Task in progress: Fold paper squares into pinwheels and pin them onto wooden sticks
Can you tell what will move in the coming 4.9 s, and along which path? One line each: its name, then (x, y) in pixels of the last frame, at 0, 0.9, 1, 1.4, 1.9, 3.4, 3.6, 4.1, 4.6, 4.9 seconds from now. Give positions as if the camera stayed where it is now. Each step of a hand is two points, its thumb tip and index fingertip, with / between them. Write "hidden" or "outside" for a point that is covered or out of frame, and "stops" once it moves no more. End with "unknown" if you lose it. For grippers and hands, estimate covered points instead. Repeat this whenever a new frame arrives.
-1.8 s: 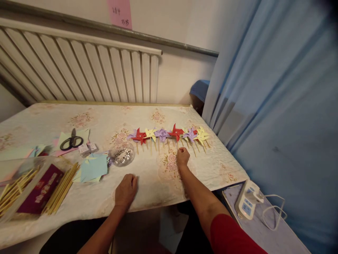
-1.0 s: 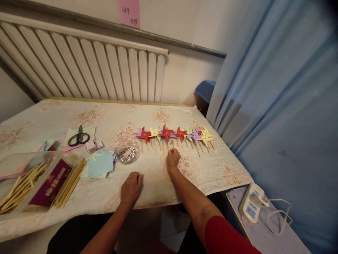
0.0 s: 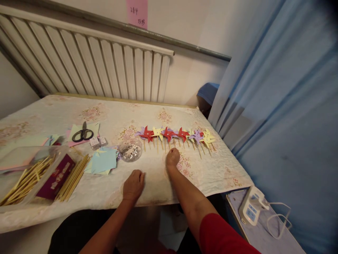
right hand: (172, 151)/(170, 152) (173, 153)/(170, 152) (173, 153)/(170, 152) (165, 157)/(162, 156) (166, 157)/(162, 158) (160, 161)/(156, 162) stops

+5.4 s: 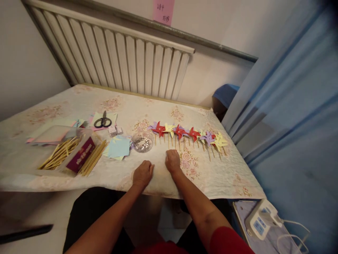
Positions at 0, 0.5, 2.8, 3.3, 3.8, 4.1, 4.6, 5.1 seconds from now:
light blue paper square: (119, 147) (119, 147) (117, 148) (117, 142) (118, 142) (117, 142) (117, 141) (119, 139)
right hand: (169, 155)/(166, 155) (169, 155)/(166, 156) (121, 153)/(121, 154) (123, 141)/(122, 143) (124, 139)/(122, 141) (123, 138)/(122, 140) (123, 135)/(122, 137) (127, 135)/(128, 136)

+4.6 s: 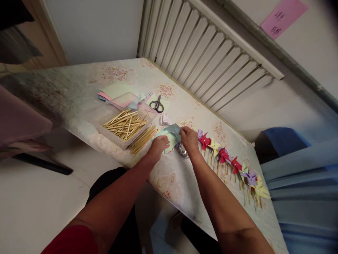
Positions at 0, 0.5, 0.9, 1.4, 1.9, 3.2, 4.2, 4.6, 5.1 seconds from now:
light blue paper square: (173, 133) (183, 134) (189, 142) (196, 177) (196, 185) stops
left hand: (170, 140)/(169, 138) (174, 138)/(173, 138) (186, 142)/(183, 144) (199, 173)/(193, 172) (193, 175)/(193, 179) (191, 179)/(188, 183) (192, 178)/(189, 181) (192, 177)/(190, 179) (191, 170)/(191, 172)
right hand: (182, 131)/(178, 131) (193, 134)/(190, 135) (197, 144)/(196, 144) (204, 177)/(202, 179) (214, 174)/(210, 170) (202, 162)/(201, 163) (197, 171)/(200, 164) (195, 171)/(201, 164) (200, 186)/(207, 178)

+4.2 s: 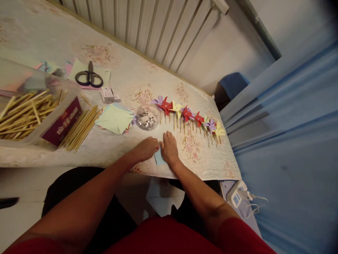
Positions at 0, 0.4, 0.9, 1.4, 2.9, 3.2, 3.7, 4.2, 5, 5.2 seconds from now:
left hand: (158, 148)/(157, 151) (158, 147)/(157, 150) (155, 141)/(157, 143) (169, 144)/(168, 135) (164, 151)/(163, 139) unknown
right hand: (163, 140)/(165, 132) (161, 141)/(166, 132) (169, 151)/(174, 142) (170, 152)/(173, 143) (170, 151)/(173, 142) (170, 151)/(173, 143) (170, 151)/(173, 143) (174, 152)/(174, 146) stops

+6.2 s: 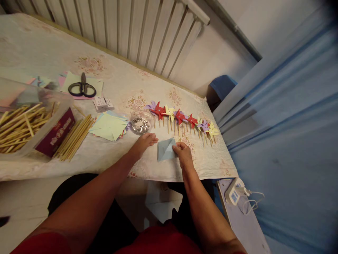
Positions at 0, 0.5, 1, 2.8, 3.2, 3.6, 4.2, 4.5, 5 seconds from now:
light blue paper square: (166, 150) (165, 141) (157, 138) (159, 138) (159, 138) (158, 139) (162, 145) (162, 147) (162, 139)
left hand: (156, 134)/(156, 138) (159, 136)/(165, 137) (157, 137)/(159, 134) (159, 144)/(159, 140) (159, 144)/(159, 140) (160, 145)/(158, 140) (160, 149)/(161, 143) (160, 151)/(161, 144) (161, 143)/(160, 140)
right hand: (173, 146)/(175, 148) (173, 138)/(174, 140) (173, 144)/(172, 141) (162, 144)/(159, 147) (162, 145)/(160, 148) (161, 146)/(160, 148) (163, 144)/(164, 143) (161, 145)/(161, 144) (164, 138)/(166, 135)

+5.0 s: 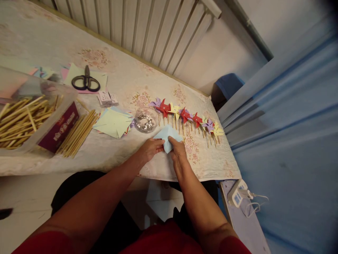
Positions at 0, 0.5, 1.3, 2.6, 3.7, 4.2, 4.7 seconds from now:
right hand: (169, 137)/(171, 133) (165, 137)/(167, 134) (173, 152)/(170, 147) (167, 142)/(165, 145) stops

